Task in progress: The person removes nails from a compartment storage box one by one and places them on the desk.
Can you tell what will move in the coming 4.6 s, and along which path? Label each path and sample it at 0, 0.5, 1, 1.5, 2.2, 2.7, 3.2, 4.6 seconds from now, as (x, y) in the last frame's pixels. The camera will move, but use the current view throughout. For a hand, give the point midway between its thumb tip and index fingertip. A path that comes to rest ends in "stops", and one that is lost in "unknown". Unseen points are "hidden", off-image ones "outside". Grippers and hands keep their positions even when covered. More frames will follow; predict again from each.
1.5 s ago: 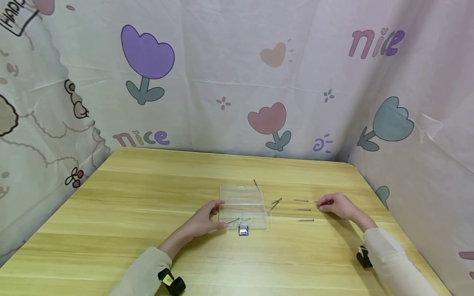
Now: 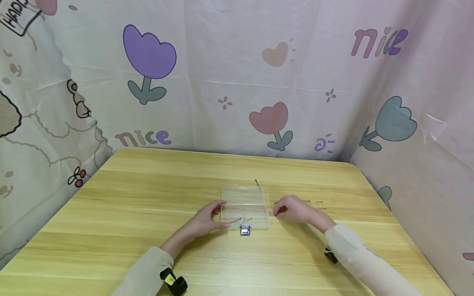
long steel nail: (258, 184) (258, 184) (258, 184) (258, 184) (257, 182) (261, 186) (275, 192) (277, 198)
right hand: (272, 218) (274, 219) (273, 206) (273, 203) (255, 180) (259, 186) (273, 193) (247, 220)

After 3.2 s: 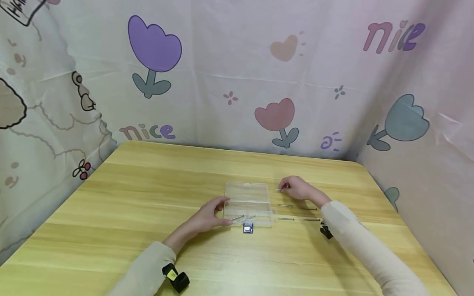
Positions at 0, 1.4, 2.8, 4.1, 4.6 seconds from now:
short thin nail: (252, 216) (252, 217) (309, 203) (331, 220) (331, 221)
right hand: (277, 191) (250, 218) (306, 206) (327, 224) (316, 207)

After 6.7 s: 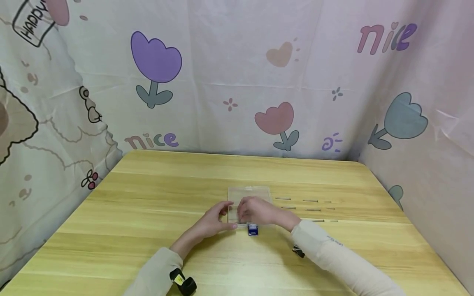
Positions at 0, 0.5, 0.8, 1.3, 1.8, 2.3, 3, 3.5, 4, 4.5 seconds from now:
long steel nail: (241, 220) (254, 199) (279, 192) (321, 191) (340, 199) (343, 201) stops
right hand: (236, 222) (252, 202) (278, 194) (320, 193) (338, 202) (342, 205) (343, 205) (336, 197) (277, 204) (236, 223)

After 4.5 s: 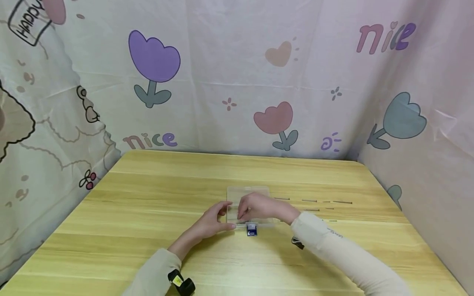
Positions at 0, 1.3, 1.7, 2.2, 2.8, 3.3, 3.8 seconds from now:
short thin nail: (243, 223) (239, 219) (262, 203) (318, 201) (339, 207) (344, 210) (343, 210)
right hand: (235, 224) (234, 221) (259, 206) (317, 204) (341, 211) (345, 212) (346, 212)

